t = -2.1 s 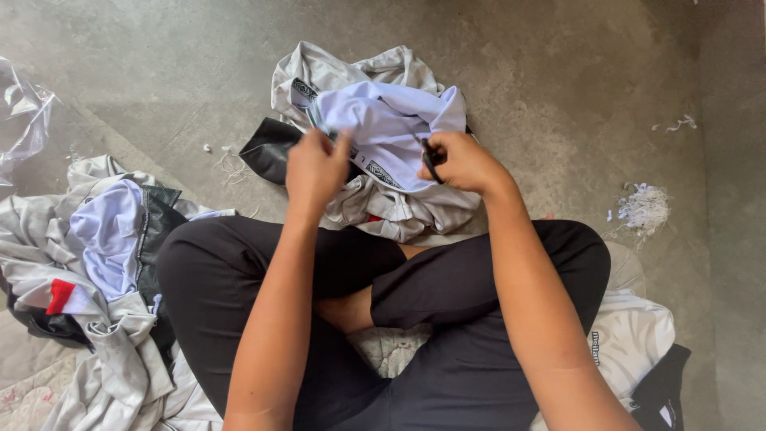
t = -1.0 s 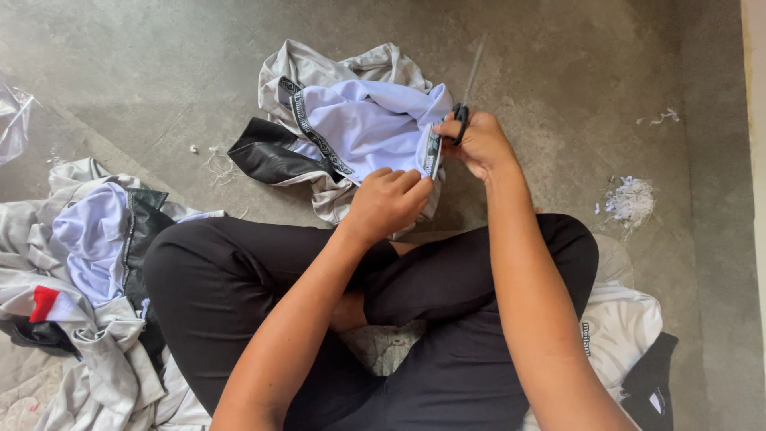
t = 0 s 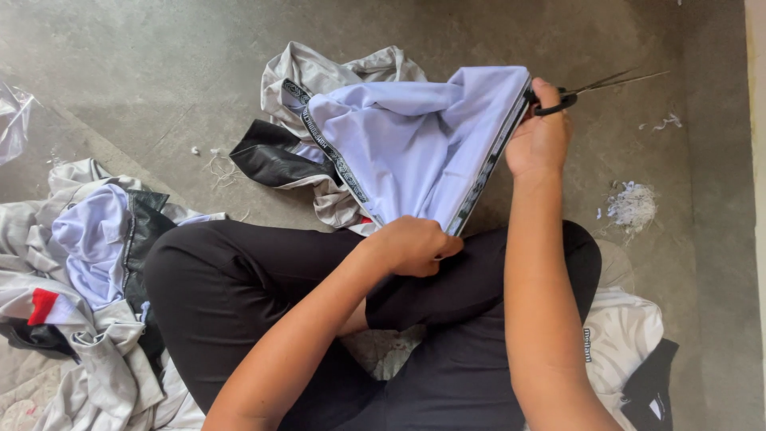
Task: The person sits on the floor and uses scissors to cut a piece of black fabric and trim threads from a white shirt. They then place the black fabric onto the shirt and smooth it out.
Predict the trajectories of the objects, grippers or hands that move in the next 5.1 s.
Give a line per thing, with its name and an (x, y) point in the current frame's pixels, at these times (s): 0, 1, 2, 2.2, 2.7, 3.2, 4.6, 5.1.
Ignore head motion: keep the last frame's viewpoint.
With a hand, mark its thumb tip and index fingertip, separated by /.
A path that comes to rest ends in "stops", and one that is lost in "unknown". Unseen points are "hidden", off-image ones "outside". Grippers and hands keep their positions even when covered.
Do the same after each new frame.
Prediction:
black-handled scissors: (574, 92) (515, 122) (538, 89) (483, 91) (461, 96) (456, 98) (427, 108) (420, 111)
left hand: (429, 261)/(439, 256) (406, 165)/(402, 158) (355, 126)/(353, 143) (358, 137)/(365, 132) (378, 153)/(384, 110) (362, 145)/(378, 107) (383, 143)/(383, 146) (377, 147)/(378, 142)
right hand: (537, 82)/(540, 90) (469, 180)/(480, 160) (505, 90)/(528, 82) (447, 107)/(469, 100) (420, 118)/(446, 112) (419, 121)/(444, 116) (398, 145)/(402, 133) (396, 147)/(400, 136)

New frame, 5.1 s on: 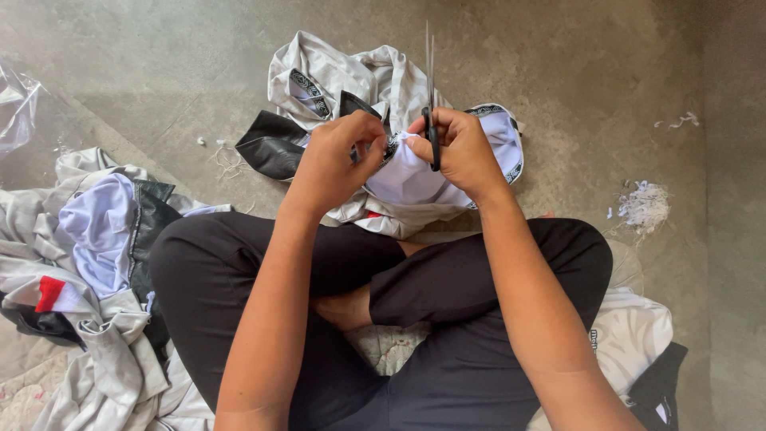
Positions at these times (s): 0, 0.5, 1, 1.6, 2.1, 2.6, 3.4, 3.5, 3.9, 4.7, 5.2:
black-handled scissors: (430, 105) (419, 120) (415, 119) (431, 111) (430, 109) (397, 127) (393, 114) (375, 114) (400, 109) (401, 111) (401, 115)
white patterned shirt with black collar: (389, 141) (389, 141) (388, 142) (383, 140) (381, 142) (378, 138) (396, 138) (410, 135) (428, 141) (422, 140) (419, 144)
small tangle of white threads: (226, 160) (226, 160) (226, 160) (226, 160) (226, 160) (226, 160) (226, 160) (226, 160) (226, 160) (226, 160) (242, 164)
left hand: (385, 142)/(386, 136) (388, 152)/(392, 147) (376, 144)/(375, 137) (189, 160)/(196, 159) (245, 118)/(239, 112) (427, 175)/(414, 117) (383, 181)/(362, 142) (395, 184)/(376, 143) (318, 157)/(315, 121) (242, 195)/(248, 146) (243, 173)/(256, 162)
right hand: (404, 142)/(409, 130) (399, 153)/(407, 142) (400, 153)/(405, 141) (413, 149)/(420, 134) (414, 143)/(424, 130) (384, 158)/(401, 155) (392, 146)/(399, 117) (380, 152)/(386, 127) (389, 140)/(407, 129) stops

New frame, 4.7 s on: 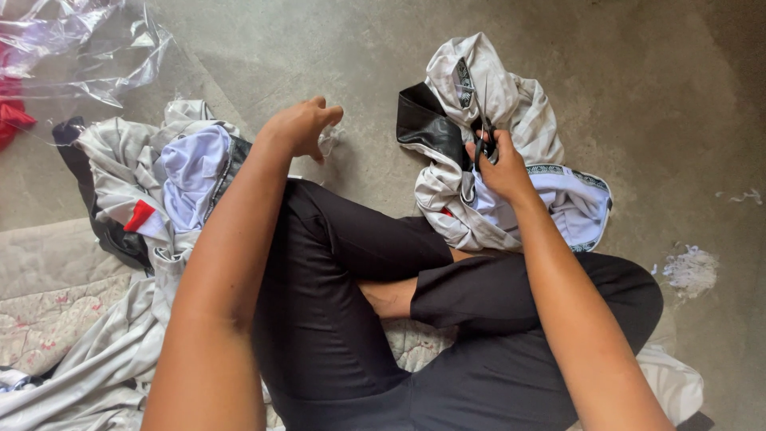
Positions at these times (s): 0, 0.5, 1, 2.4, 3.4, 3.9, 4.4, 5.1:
black-handled scissors: (485, 122) (483, 127) (473, 138) (436, 155) (443, 137) (647, 156) (647, 250) (636, 252)
small tangle of white threads: (328, 139) (325, 141) hidden hidden hidden (533, 108) outside outside
left hand: (317, 168)/(333, 126) (316, 151)/(330, 143) (314, 138)/(312, 138) (323, 116)/(330, 118) (329, 113)/(339, 112) (489, 101)/(498, 97) (708, 231)/(718, 235) (729, 275)/(740, 263)
right hand: (466, 144)/(482, 140) (465, 145)/(481, 141) (472, 157)/(482, 140) (442, 168)/(442, 149) (452, 155)/(459, 143) (665, 183)/(678, 173) (670, 266)/(669, 269) (651, 275)/(667, 271)

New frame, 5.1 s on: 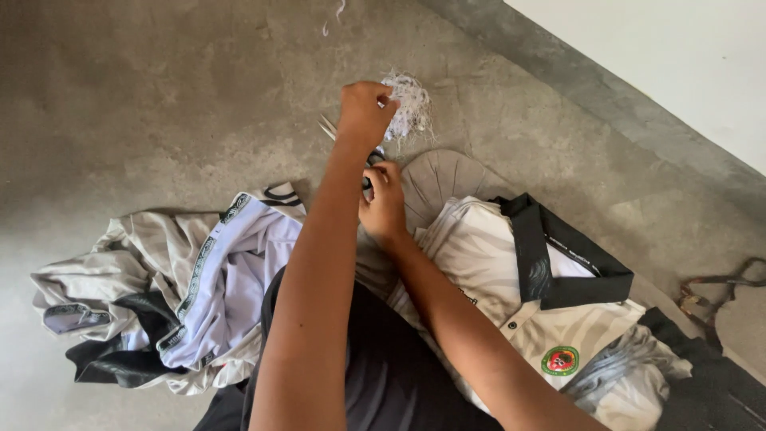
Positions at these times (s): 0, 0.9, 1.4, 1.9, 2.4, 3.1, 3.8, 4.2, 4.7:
white patterned shirt with black collar: (174, 287) (174, 287) (174, 287) (172, 314) (122, 346) (120, 352) (141, 370) (110, 364) (93, 324)
left hand: (397, 102)/(372, 107) (349, 124)/(353, 116) (261, 150)/(259, 137) (88, 328)/(69, 307) outside (95, 411)/(78, 398) outside outside outside
right hand: (364, 190)/(361, 178) (359, 182)/(358, 183) (365, 152)/(363, 148) (249, 222)/(246, 213) (188, 152)/(174, 137) (185, 269)/(178, 255) (204, 200)/(200, 179) (137, 189)/(136, 186) (13, 116)/(25, 111)

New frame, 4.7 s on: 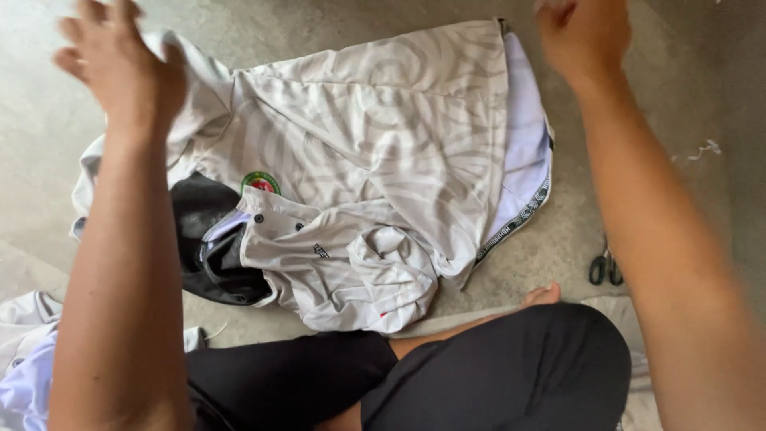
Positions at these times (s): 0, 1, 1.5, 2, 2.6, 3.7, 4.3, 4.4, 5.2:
white patterned shirt with black collar: (353, 174) (343, 157) (359, 167) (375, 169) (384, 186) (381, 165) stops
left hand: (168, 40)/(141, 19) (245, 61)/(216, 39) (284, 228)/(275, 186) (306, 288)/(289, 259) (301, 329)/(295, 321) (289, 240)/(289, 235) (281, 236)/(278, 234) (281, 236)/(279, 236) (309, 232)/(308, 225)
right hand: (553, 6)/(565, 14) (490, 1)/outside (502, 135)/(520, 104) (462, 231)/(467, 202) (475, 281)/(506, 248) (452, 273)/(489, 241) (447, 268)/(489, 237) (448, 268)/(490, 238) (522, 244)/(525, 237)

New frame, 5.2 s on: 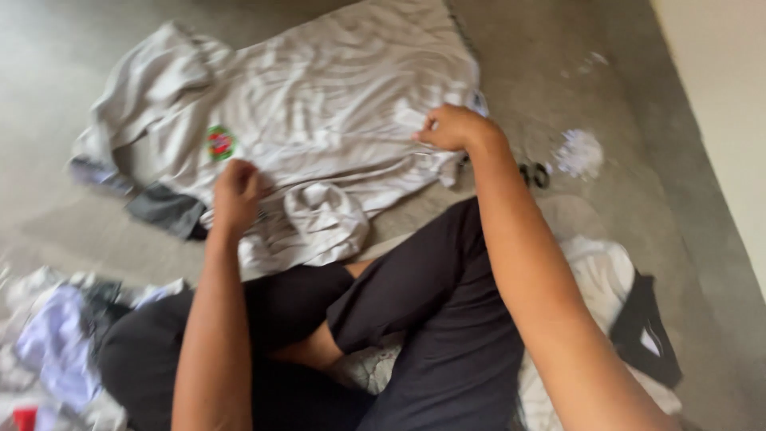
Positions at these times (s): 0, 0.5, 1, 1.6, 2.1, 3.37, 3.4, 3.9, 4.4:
black-handled scissors: (527, 171) (540, 157) (534, 150) (316, 160) (294, 168) (511, 166) (514, 169) (515, 164) (524, 149)
left hand: (254, 173)/(253, 169) (269, 173)/(270, 173) (266, 168)/(269, 172) (236, 167)/(235, 164) (240, 162)/(240, 163) (597, 133)/(591, 142) (598, 133)/(592, 141) (598, 126)/(584, 128) (318, 127)/(306, 109)
right hand: (420, 139)/(428, 140) (536, 172)/(547, 168) (536, 167)/(539, 167) (343, 174)/(342, 152) (318, 175)/(314, 160) (513, 176)/(520, 171) (515, 176)/(520, 171) (518, 174)/(526, 171) (518, 155)/(525, 153)

